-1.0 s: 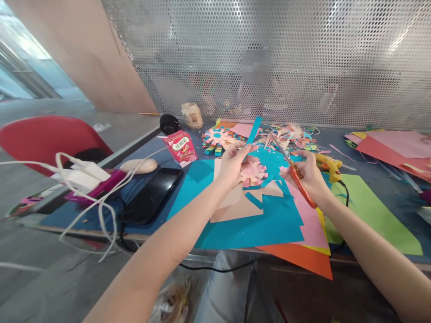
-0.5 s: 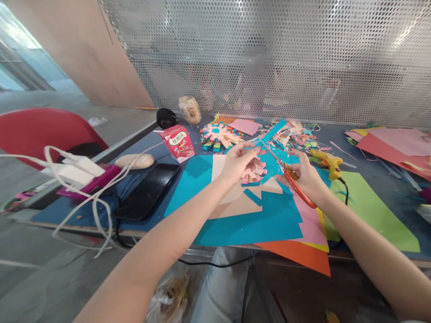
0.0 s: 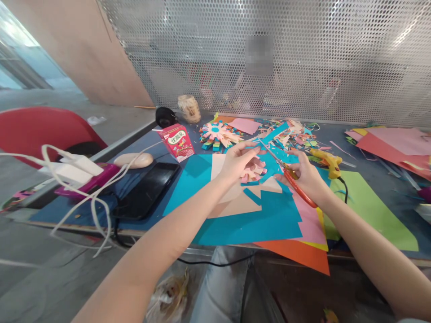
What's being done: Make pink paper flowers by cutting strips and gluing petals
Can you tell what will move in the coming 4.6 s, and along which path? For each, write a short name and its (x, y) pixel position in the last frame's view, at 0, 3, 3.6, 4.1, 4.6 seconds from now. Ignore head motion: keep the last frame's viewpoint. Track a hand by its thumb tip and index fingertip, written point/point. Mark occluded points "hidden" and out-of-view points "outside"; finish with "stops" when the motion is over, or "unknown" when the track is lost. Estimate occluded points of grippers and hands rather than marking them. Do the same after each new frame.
red and yellow scissors: (287, 170) (266, 151) (274, 156) stops
teal paper strip: (274, 134) hidden (270, 165) (268, 166) hidden
teal paper strip: hidden hidden (277, 167) (287, 169) (295, 172)
right hand: (274, 178)/(285, 154) (264, 149)/(258, 144) (286, 163)/(282, 161) (296, 181)/(290, 181) (318, 221)/(302, 216)

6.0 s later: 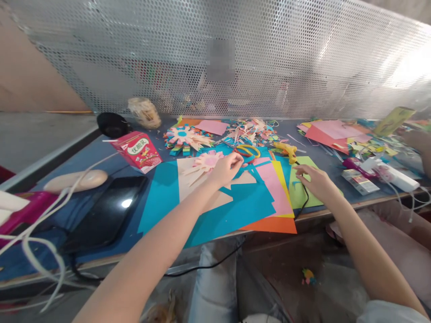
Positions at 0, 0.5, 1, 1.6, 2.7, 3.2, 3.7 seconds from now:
teal paper strip: (244, 164) (236, 147) (225, 141) (237, 150) stops
yellow hot glue gun: (286, 150) (283, 149) (283, 141) (283, 129) (271, 134) stops
left hand: (242, 161)/(243, 163) (236, 152)/(234, 151) (224, 145)/(221, 148) (235, 152)/(233, 154) stops
right hand: (299, 175)/(292, 169) (278, 151)/(291, 151) unknown

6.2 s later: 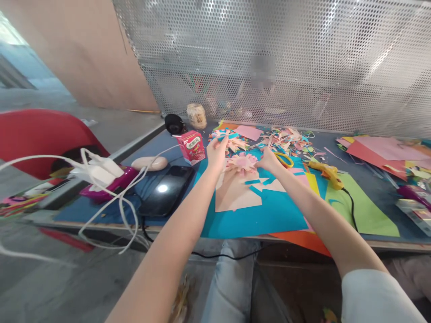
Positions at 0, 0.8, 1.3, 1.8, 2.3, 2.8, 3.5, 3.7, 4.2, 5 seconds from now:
teal paper strip: (228, 136) (228, 138) (232, 136) (245, 146) (257, 155) (265, 176) (266, 179) (267, 178) (268, 175) (263, 153)
pink paper flower: hidden (263, 154) (264, 159) (274, 171) (278, 168) (281, 158) (281, 160) stops
left hand: (228, 136)/(228, 138) (231, 138)/(228, 139) (237, 138)/(233, 136) (252, 148)/(248, 145) (265, 161)/(263, 159) (273, 172)/(276, 179) (274, 180)/(275, 177) (273, 178)/(276, 176) (276, 179)/(281, 171) (259, 152)/(267, 159)

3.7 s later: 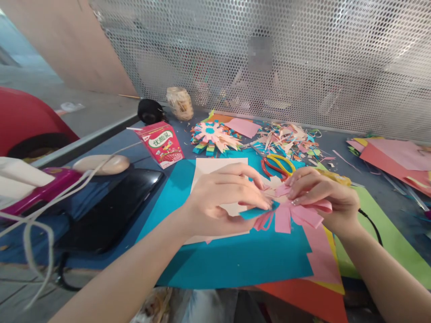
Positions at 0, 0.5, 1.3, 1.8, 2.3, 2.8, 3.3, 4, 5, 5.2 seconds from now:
teal paper strip: (256, 212) (258, 207) (255, 164) (255, 162) (256, 167) (255, 198) (244, 203) (245, 197) (286, 141) (272, 153)
pink paper flower: (282, 201) (280, 201) (277, 193) (275, 192) (272, 193) (285, 185) (275, 191) (277, 186) (278, 179) (272, 186)
left hand: (267, 212)/(272, 212) (271, 217)/(280, 204) (243, 168)/(260, 173) (258, 168)/(247, 187) (260, 169)/(242, 190) (245, 154)/(258, 163) (270, 199)/(267, 182) (265, 193)/(263, 178) (262, 177)/(259, 160) (269, 188)/(260, 183)
right hand: (302, 209)/(299, 208) (301, 207)/(297, 206) (289, 188)/(295, 180) (287, 187)/(294, 180) (284, 188)/(290, 181) (299, 207)/(291, 209) (285, 224)/(280, 225) (282, 218)/(280, 219) (293, 181)/(304, 179) (283, 189)/(291, 179)

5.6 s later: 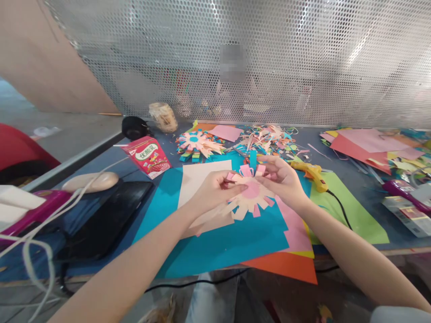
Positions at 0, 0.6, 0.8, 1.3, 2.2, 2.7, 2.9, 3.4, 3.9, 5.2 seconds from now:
teal paper strip: (253, 160) (255, 159) (247, 153) (248, 160) (250, 172) (248, 176) (248, 175) (247, 174) (246, 167) (251, 177)
yellow hot glue gun: (310, 172) (310, 172) (310, 172) (301, 166) (282, 156) (278, 158) (278, 157) (278, 158) (287, 152) (281, 188)
pink paper flower: (251, 189) (251, 188) (249, 182) (249, 172) (231, 166) (232, 167) (233, 166) (232, 164) (228, 157) (241, 170)
left hand: (248, 187)/(240, 188) (249, 187)/(242, 187) (243, 181)/(239, 181) (234, 179)/(242, 174) (231, 171)/(237, 170) (230, 172)/(237, 170) (229, 172)/(238, 170) (228, 170)/(237, 168) (224, 166)/(233, 163) (232, 174)/(237, 172)
right hand: (255, 179)/(257, 162) (255, 178)/(260, 164) (262, 170)/(261, 158) (302, 172)/(311, 172) (285, 167)/(293, 164) (280, 171)/(286, 168) (282, 171)/(286, 166) (282, 173)/(286, 169) (291, 165)/(299, 157) (256, 181)/(244, 168)

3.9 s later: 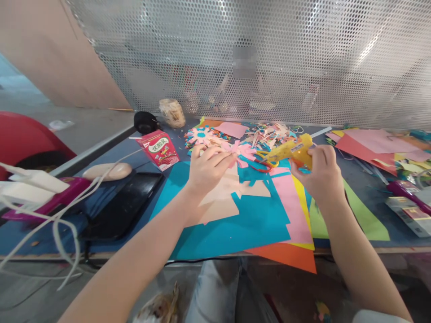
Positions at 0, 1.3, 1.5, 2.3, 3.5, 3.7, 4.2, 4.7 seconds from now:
teal paper strip: (252, 162) (257, 171) (256, 173) (256, 163) (253, 172) (253, 171) (254, 174) (255, 175)
yellow hot glue gun: (292, 150) (284, 183) stops
pink paper flower: (235, 153) (248, 164) (248, 167) (249, 170) (245, 168) (245, 167) (248, 170) (249, 170)
left hand: (231, 160)/(240, 158) (239, 168)/(244, 166) (240, 170)/(247, 169) (240, 170)/(247, 170) (241, 171)/(246, 169) (240, 169)/(245, 169) (242, 172)/(246, 171) (243, 172)/(246, 173)
right hand: (295, 162)/(303, 154) (262, 175)/(251, 162) (261, 174)/(255, 158) (263, 176)/(260, 173) (261, 181)/(252, 173) (262, 180)/(253, 169) (262, 180)/(252, 174) (264, 180)/(250, 170)

